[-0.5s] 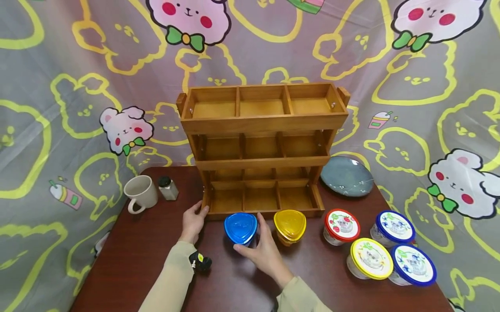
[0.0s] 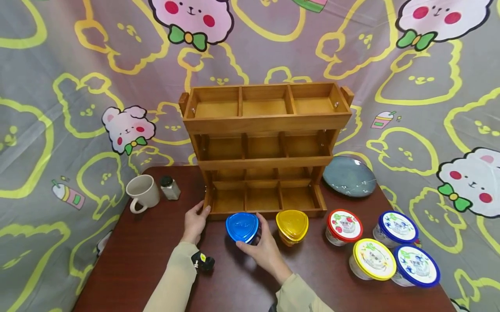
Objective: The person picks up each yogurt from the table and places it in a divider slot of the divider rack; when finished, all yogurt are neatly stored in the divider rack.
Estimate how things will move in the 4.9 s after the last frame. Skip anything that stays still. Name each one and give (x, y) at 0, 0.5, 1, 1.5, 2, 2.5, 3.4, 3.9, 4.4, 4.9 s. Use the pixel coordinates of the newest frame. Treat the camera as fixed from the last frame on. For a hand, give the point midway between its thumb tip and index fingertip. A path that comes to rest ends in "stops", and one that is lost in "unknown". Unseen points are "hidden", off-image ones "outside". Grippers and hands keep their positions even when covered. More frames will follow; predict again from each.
yogurt cup with blue triangular lid: (242, 228) (241, 228) (242, 218) (232, 190) (227, 186) (226, 190) stops
right hand: (247, 228) (246, 228) (247, 218) (237, 190) (231, 186) (230, 189) (232, 188) (249, 194) (309, 226) (304, 231)

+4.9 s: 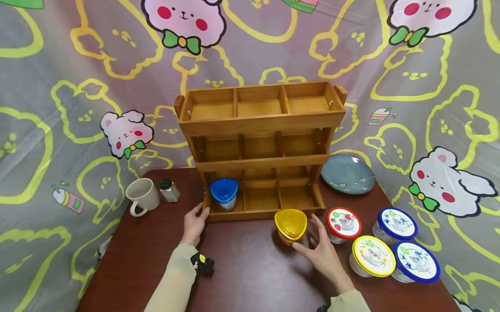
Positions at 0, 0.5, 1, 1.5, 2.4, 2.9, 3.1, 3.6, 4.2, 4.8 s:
yogurt cup with yellow triangular lid: (291, 225) (291, 225) (291, 224) (289, 224) (286, 204) (275, 193) (270, 189) (264, 186) (261, 190) (261, 190)
right hand: (303, 229) (298, 226) (295, 225) (295, 226) (292, 204) (280, 193) (275, 190) (269, 185) (265, 190) (265, 191)

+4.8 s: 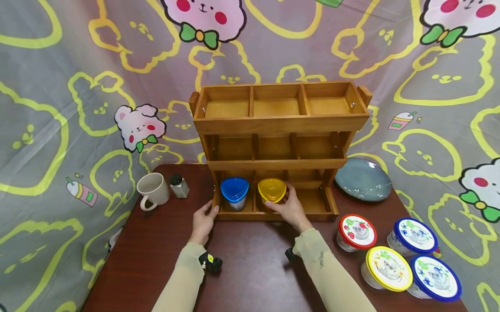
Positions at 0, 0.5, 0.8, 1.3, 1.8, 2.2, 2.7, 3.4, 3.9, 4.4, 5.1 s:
yogurt cup with round red lid: (357, 233) (357, 233) (357, 233) (357, 233) (357, 233) (357, 233) (357, 233) (353, 231) (357, 225) (342, 214) (313, 197)
right hand: (276, 193) (277, 193) (278, 191) (305, 197) (361, 236) (382, 238) (363, 230) (358, 232) (361, 225) (346, 212) (317, 195)

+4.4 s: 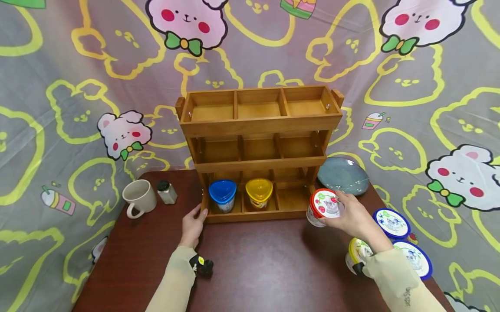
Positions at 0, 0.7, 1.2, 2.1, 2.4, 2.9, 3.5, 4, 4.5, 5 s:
yogurt cup with round red lid: (325, 206) (297, 193) (295, 191) (294, 192) (294, 192) stops
yogurt tub with round yellow lid: (359, 256) (359, 256) (359, 256) (359, 256) (359, 256) (359, 256) (359, 256) (359, 256) (370, 242) (364, 241)
right hand: (328, 205) (301, 192) (298, 189) (297, 191) (298, 191) (320, 183) (383, 232) (386, 267) (375, 261) (364, 252)

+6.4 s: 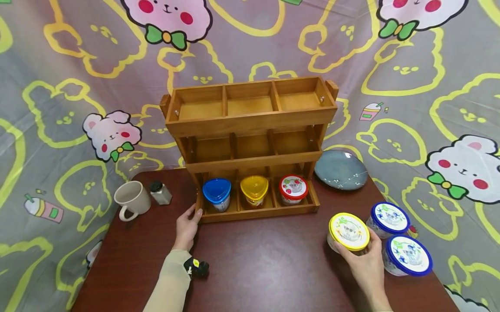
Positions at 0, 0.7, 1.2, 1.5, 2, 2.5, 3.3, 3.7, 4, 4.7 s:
yogurt tub with round yellow lid: (348, 233) (333, 221) (321, 211) (314, 194) (297, 145) (260, 84) (196, 87) (196, 95) stops
right hand: (352, 235) (338, 222) (324, 211) (318, 194) (301, 144) (262, 79) (192, 79) (193, 91) (196, 92) (203, 84)

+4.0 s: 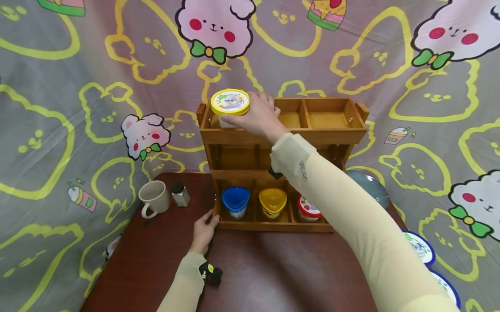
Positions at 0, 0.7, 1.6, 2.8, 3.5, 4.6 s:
yogurt tub with round blue lid: (445, 287) (445, 287) (445, 287) (445, 287) (443, 289) (447, 301)
right hand: (233, 104) (241, 98) (418, 188) (445, 293) (439, 292) (435, 294)

